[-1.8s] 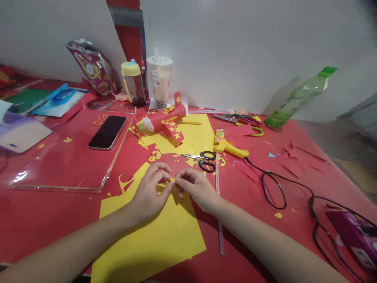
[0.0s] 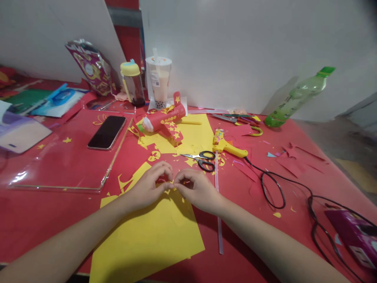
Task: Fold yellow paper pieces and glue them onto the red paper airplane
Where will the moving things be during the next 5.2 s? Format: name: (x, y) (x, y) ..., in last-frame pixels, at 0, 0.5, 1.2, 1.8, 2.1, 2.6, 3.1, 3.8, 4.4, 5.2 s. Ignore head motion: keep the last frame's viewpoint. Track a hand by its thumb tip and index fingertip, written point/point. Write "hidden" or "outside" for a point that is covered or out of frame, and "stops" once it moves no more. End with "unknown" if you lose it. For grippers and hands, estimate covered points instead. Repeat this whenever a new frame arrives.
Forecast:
small folded yellow paper piece: (173, 186) (173, 186) (174, 182) (174, 185) (170, 179) (166, 175) (170, 184) (177, 177) (176, 183) (175, 178)
left hand: (172, 182)/(170, 184) (170, 181)/(170, 186) (172, 181)/(171, 188) (174, 181)/(169, 189) (171, 177)/(166, 183) (169, 172)/(163, 178) (175, 181)/(167, 186) (171, 173)/(168, 183) (174, 184)/(176, 184) (173, 182)/(174, 179)
right hand: (175, 185)/(176, 190) (177, 184)/(176, 192) (180, 183)/(177, 184) (179, 184)/(179, 183) (180, 177)/(182, 175) (180, 178)/(179, 176) (175, 183)/(173, 183) (176, 179)/(181, 181) (177, 183)/(180, 187) (178, 178)/(178, 183)

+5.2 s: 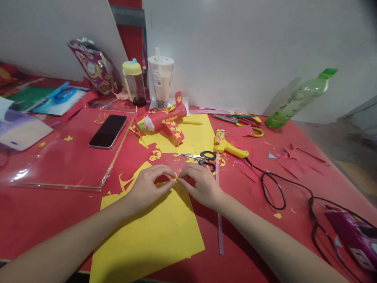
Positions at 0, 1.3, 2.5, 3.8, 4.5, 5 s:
small folded yellow paper piece: (176, 178) (175, 180) (178, 179) (174, 173) (171, 170) (170, 167)
left hand: (174, 181)/(175, 179) (177, 176)/(174, 184) (172, 180)/(174, 187) (173, 176)/(171, 173) (170, 172)/(169, 170) (167, 170)/(169, 169)
right hand: (179, 178)/(179, 182) (180, 180)/(179, 185) (176, 181)/(181, 180) (181, 173)/(179, 178) (239, 158)/(232, 145) (241, 155)/(237, 140)

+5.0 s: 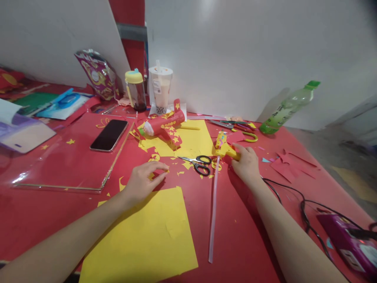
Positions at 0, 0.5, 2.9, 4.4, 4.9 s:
small folded yellow paper piece: (168, 170) (166, 167) hidden (161, 162) (159, 160)
yellow hot glue gun: (224, 148) (234, 142) (191, 184) stops
right hand: (236, 159)/(232, 145) (228, 162)/(231, 159) (196, 179)/(192, 178) (197, 174)/(196, 177) (198, 175)/(196, 176)

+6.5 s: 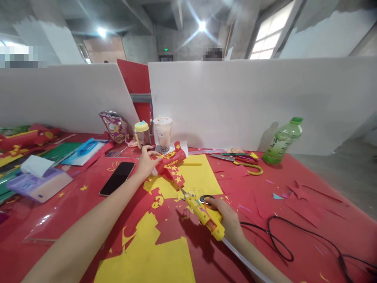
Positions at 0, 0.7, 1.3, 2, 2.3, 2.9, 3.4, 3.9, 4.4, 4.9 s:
left hand: (162, 157)/(153, 149) (165, 158)/(157, 153) (163, 159)/(164, 159) unknown

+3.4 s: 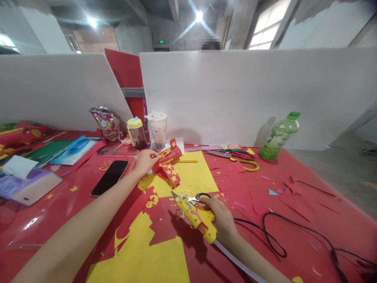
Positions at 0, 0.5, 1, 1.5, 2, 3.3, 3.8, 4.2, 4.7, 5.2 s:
yellow hot glue gun: (197, 218) (197, 217) (196, 217) (201, 212) (211, 199) (212, 188) (211, 189) (211, 194) stops
left hand: (159, 156)/(160, 159) (159, 157)/(160, 160) (159, 155)/(158, 156) (163, 182)/(172, 178) (144, 188)/(144, 192) (144, 237)/(146, 231) (144, 234)/(147, 231) (144, 232)/(146, 230) (148, 223)/(146, 226) (157, 218)/(160, 220)
right hand: (202, 212)/(199, 203) (201, 214)/(198, 202) (201, 213)/(198, 202) (203, 211)/(201, 200) (207, 201)/(209, 194) (221, 192)/(223, 190) (223, 189)/(224, 190) (199, 216)/(197, 215) outside/(173, 264) (173, 272)/(169, 267)

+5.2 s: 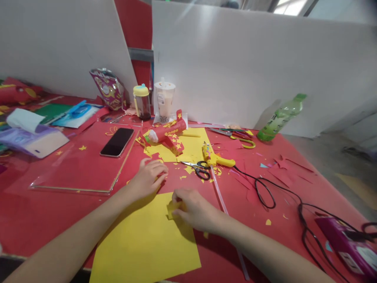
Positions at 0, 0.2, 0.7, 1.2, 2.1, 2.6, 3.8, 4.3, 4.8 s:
yellow hot glue gun: (213, 157) (213, 157) (213, 157) (213, 157) (213, 157) (213, 157) (243, 140) (227, 148) (227, 148)
yellow paper square: (174, 210) (180, 192) (188, 185) (188, 191) (185, 184) (187, 187) (188, 189) (188, 187) (187, 183)
left hand: (165, 173)/(166, 176) (171, 174)/(171, 181) (180, 182)/(178, 187) (182, 184)/(178, 189) (179, 183)/(176, 184) (180, 185)/(179, 189) (181, 189)/(181, 191) (182, 188)/(181, 191) (181, 184)/(180, 188)
right hand: (177, 210)/(175, 206) (180, 195)/(179, 189) (187, 183)/(189, 182) (191, 188)/(190, 194) (199, 178)/(198, 167) (200, 177)/(197, 174) (239, 154)/(238, 150) (231, 157)/(232, 156) (187, 187)/(186, 187)

